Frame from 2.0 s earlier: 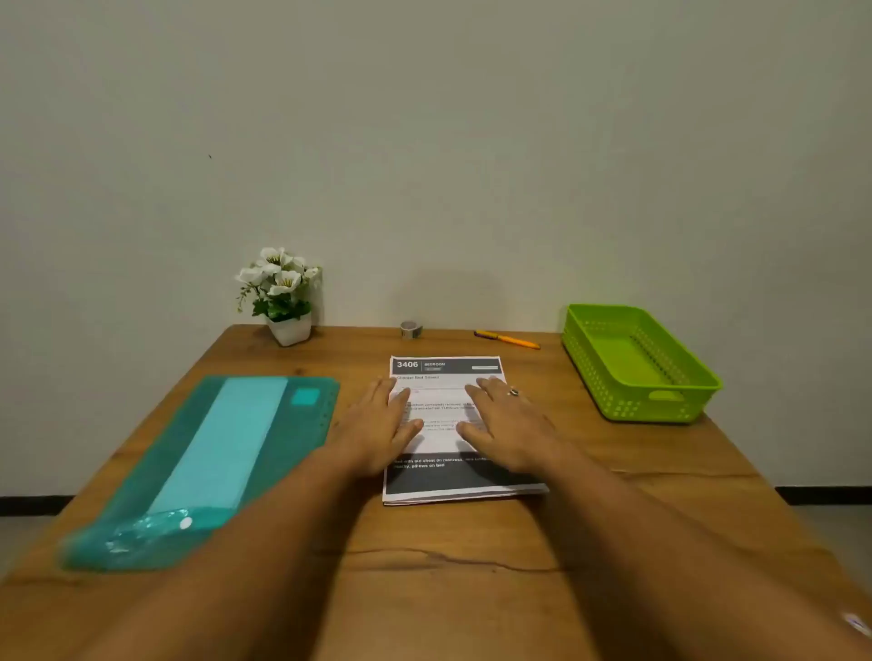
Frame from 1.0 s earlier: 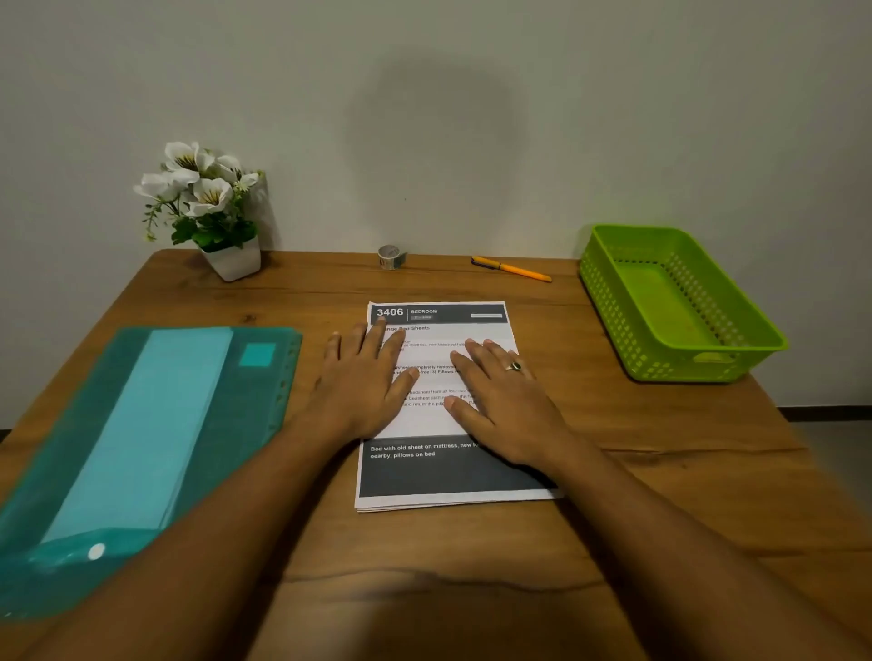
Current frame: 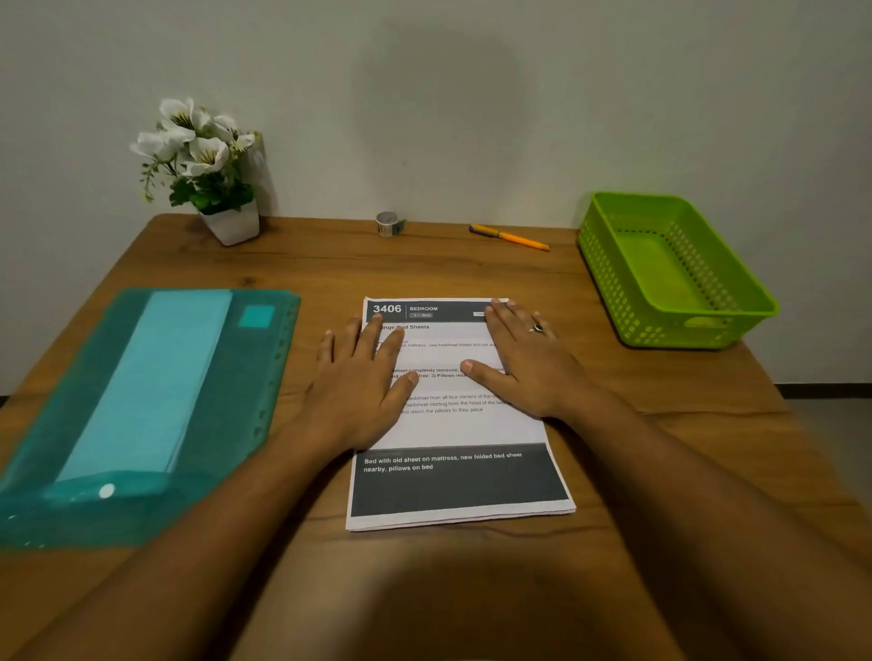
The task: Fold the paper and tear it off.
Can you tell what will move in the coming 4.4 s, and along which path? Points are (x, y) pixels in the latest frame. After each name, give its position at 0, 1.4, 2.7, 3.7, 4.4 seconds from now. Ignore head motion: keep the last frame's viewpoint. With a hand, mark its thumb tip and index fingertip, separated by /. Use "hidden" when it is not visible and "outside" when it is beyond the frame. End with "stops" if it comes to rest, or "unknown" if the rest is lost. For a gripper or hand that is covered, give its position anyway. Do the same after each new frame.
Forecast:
printed paper sheet marked 3406: (447, 401) (447, 401) (450, 400) (451, 417) (448, 427)
left hand: (412, 367)/(398, 323) (401, 341)/(386, 288) (414, 308)/(417, 290) (425, 325)/(416, 322) (377, 342)/(368, 333)
right hand: (465, 358)/(488, 306) (462, 352)/(485, 301) (469, 315)/(463, 298) (483, 331)/(490, 322) (497, 337)/(500, 321)

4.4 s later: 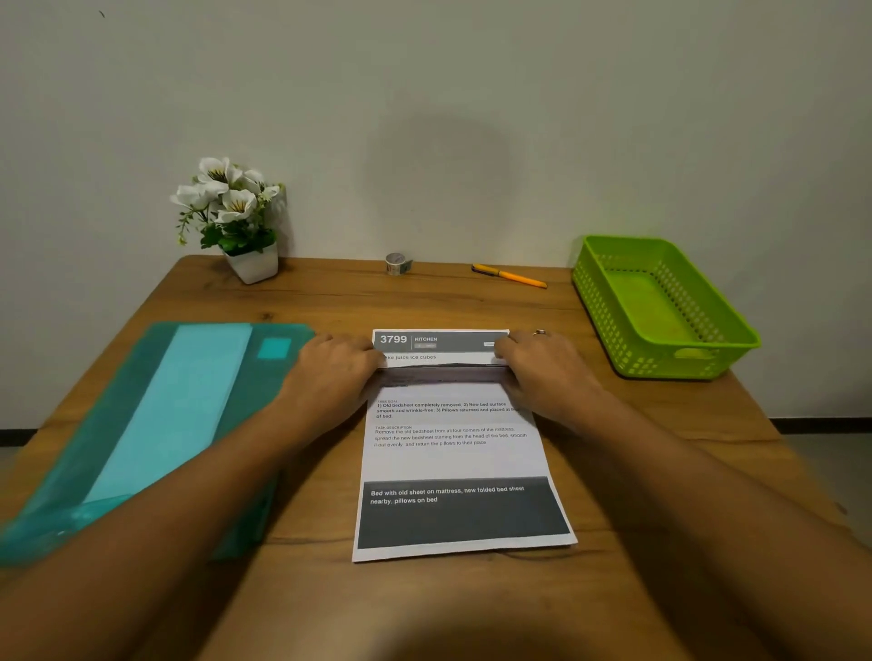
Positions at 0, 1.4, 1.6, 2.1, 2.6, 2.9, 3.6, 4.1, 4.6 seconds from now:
printed paper sheet marked 3406: (454, 454) (458, 455) (460, 451) (458, 451) (453, 435) (455, 443) (462, 450) (456, 434) (450, 399)
left hand: (387, 373)/(379, 364) (431, 406)/(416, 361) (431, 415)/(423, 365) (429, 414)/(421, 366) (429, 378)/(427, 363) (427, 380)/(418, 377) (433, 391)/(425, 375) (401, 375)/(391, 369) (419, 390)/(421, 355)
right hand: (499, 368)/(501, 353) (495, 394)/(503, 358) (495, 395)/(503, 358) (487, 401)/(499, 363) (457, 379)/(446, 366) (459, 382)/(459, 383) (471, 392)/(479, 387) (506, 377)/(513, 375) (486, 392)/(490, 367)

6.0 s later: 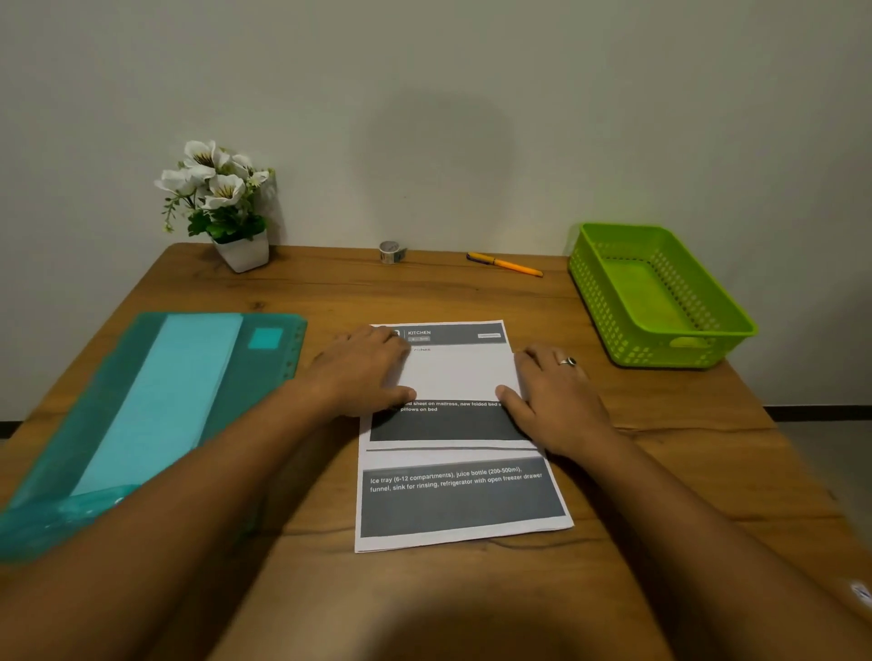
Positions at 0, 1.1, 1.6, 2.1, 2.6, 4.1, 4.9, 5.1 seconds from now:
printed paper sheet marked 3406: (451, 391) (439, 384) (449, 388) (450, 382) (441, 377) (431, 361) (421, 344) (408, 337)
left hand: (417, 391)/(408, 341) (425, 380)/(423, 331) (390, 383)/(391, 341) (398, 376)/(401, 360) (432, 385)/(426, 359) (394, 319)/(401, 333) (387, 254)/(393, 259) (359, 245)/(364, 249)
right hand: (500, 383)/(515, 364) (450, 381)/(444, 323) (503, 380)/(494, 329) (509, 375)/(502, 361) (452, 385)/(454, 359) (467, 352)/(471, 323) (442, 309)/(436, 317) (462, 329)/(459, 335)

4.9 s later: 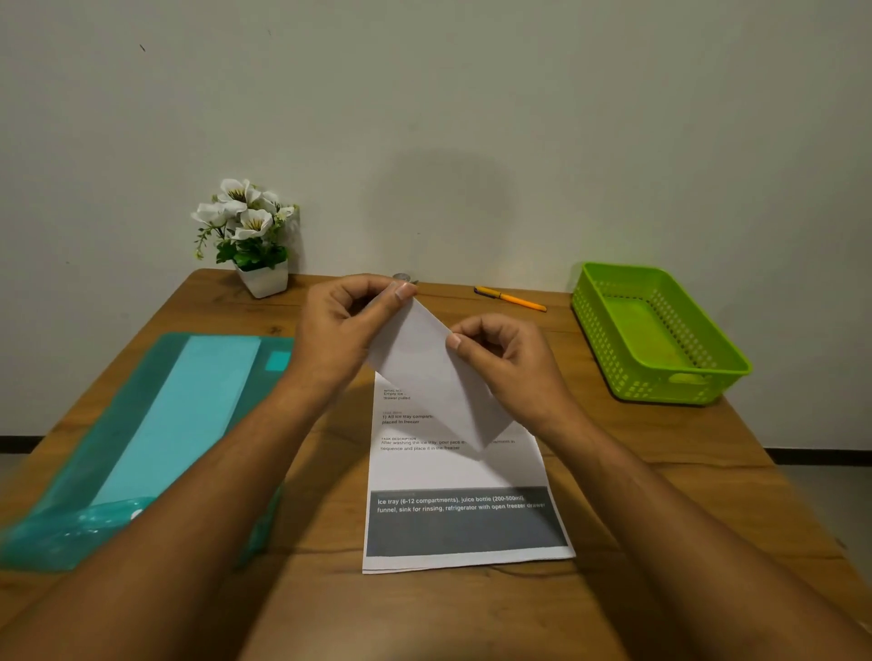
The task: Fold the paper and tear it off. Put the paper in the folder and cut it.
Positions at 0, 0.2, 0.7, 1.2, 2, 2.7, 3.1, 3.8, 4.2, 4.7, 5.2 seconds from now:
printed paper sheet marked 3406: (433, 371) (421, 364) (440, 344) (446, 318) (444, 353) (469, 394) (458, 404) (451, 404) (448, 403) (455, 409) (455, 409)
left hand: (406, 288)/(411, 292) (381, 278)/(385, 282) (356, 300)/(353, 280) (437, 277)/(437, 277) (426, 281)/(427, 290) (402, 366)/(407, 359) (431, 426)/(423, 392) (418, 421)/(411, 381) (418, 421)/(408, 382) (420, 420)/(409, 380) (402, 420)/(391, 386)
right hand: (454, 339)/(448, 346) (471, 358)/(468, 364) (518, 322)/(518, 324) (503, 263)/(499, 247) (465, 318)/(457, 327) (539, 360)/(529, 359) (530, 377)/(526, 364) (485, 411)/(485, 380) (462, 415)/(467, 381) (511, 412)/(514, 382) (506, 410)/(509, 382)

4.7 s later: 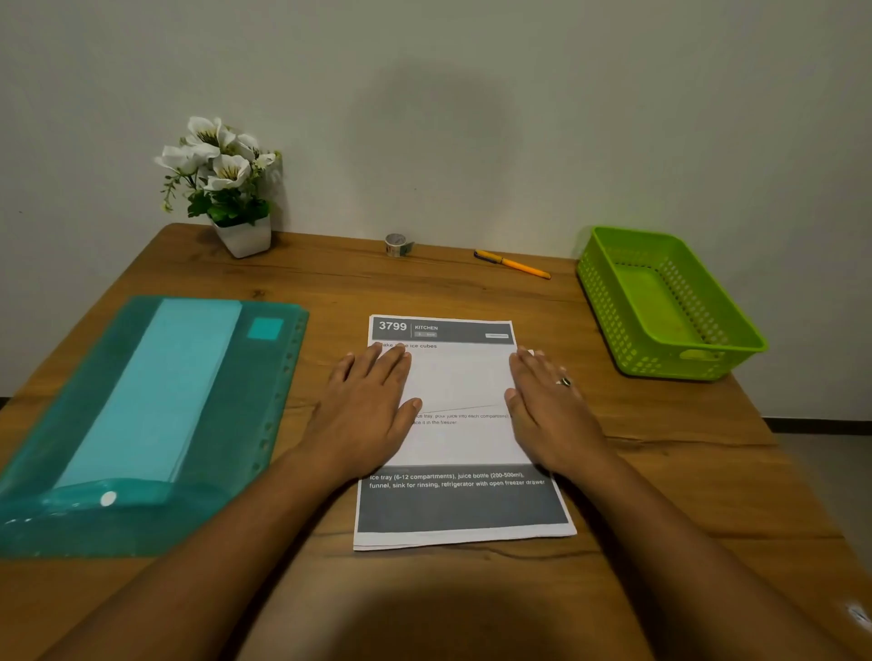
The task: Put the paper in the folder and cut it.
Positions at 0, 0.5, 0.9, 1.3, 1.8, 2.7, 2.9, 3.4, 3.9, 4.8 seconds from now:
teal plastic folder: (155, 408) (155, 408) (155, 408) (159, 423) (134, 434) (141, 443) (146, 439) (144, 441) (163, 436) (159, 435)
white envelope: hidden hidden hidden hidden hidden (116, 406) (116, 406) (111, 411) (118, 460) (74, 294)
left hand: (417, 396)/(405, 352) (398, 395)/(385, 358) (209, 393)/(208, 394) (98, 462)/(96, 474) (76, 489)/(53, 528) (64, 470)/(77, 477) (68, 476)/(79, 476) (85, 514)/(87, 458) (95, 522)/(99, 481) (89, 467)/(104, 462)
right hand: (513, 388)/(516, 355) (508, 386)/(511, 355) (307, 423)/(296, 406) (181, 456)/(171, 455) (168, 467)/(166, 455) (115, 510)/(109, 494) (128, 498)/(145, 486) (110, 501)/(129, 498) (125, 544)/(122, 529) (95, 246)/(56, 239)

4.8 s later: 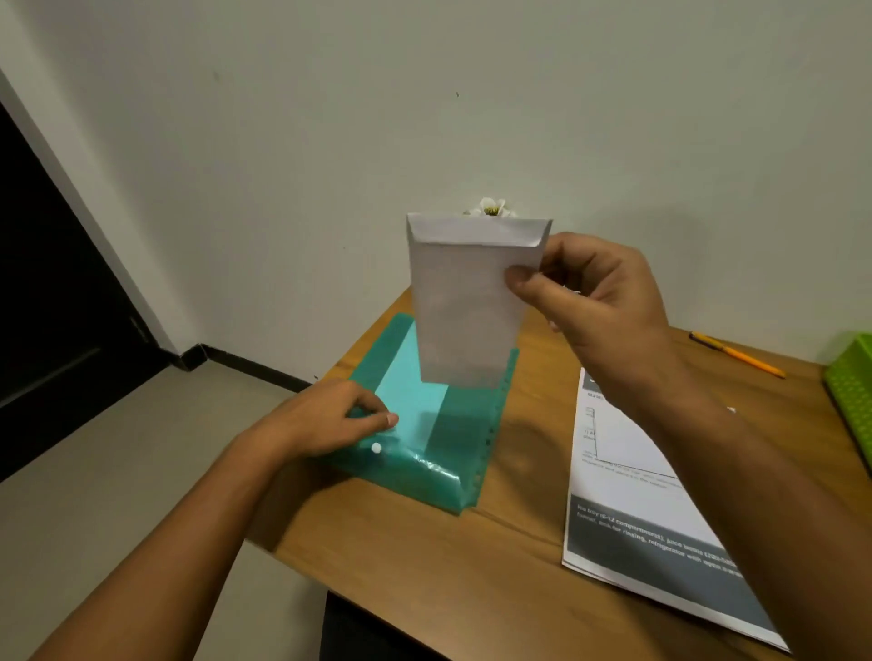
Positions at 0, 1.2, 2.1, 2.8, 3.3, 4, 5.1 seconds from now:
printed paper sheet marked 3406: (634, 443) (634, 443) (634, 443) (709, 453) (732, 478) (778, 482) (761, 483)
teal plastic folder: (422, 413) (414, 394) stops
white envelope: (471, 300) (593, 396) (587, 390) (580, 377) stops
left hand: (400, 416)/(391, 419) (564, 401)/(574, 383) (666, 461)/(657, 454) (641, 430)/(638, 427) (618, 435)/(638, 434) (632, 438)/(650, 418) (633, 442)/(647, 409)
right hand: (514, 274)/(507, 266) (690, 437)/(690, 422) (703, 446)/(703, 431) (677, 474)/(680, 415) (721, 491)/(724, 453) (761, 450)/(742, 419) (744, 450)/(725, 420)

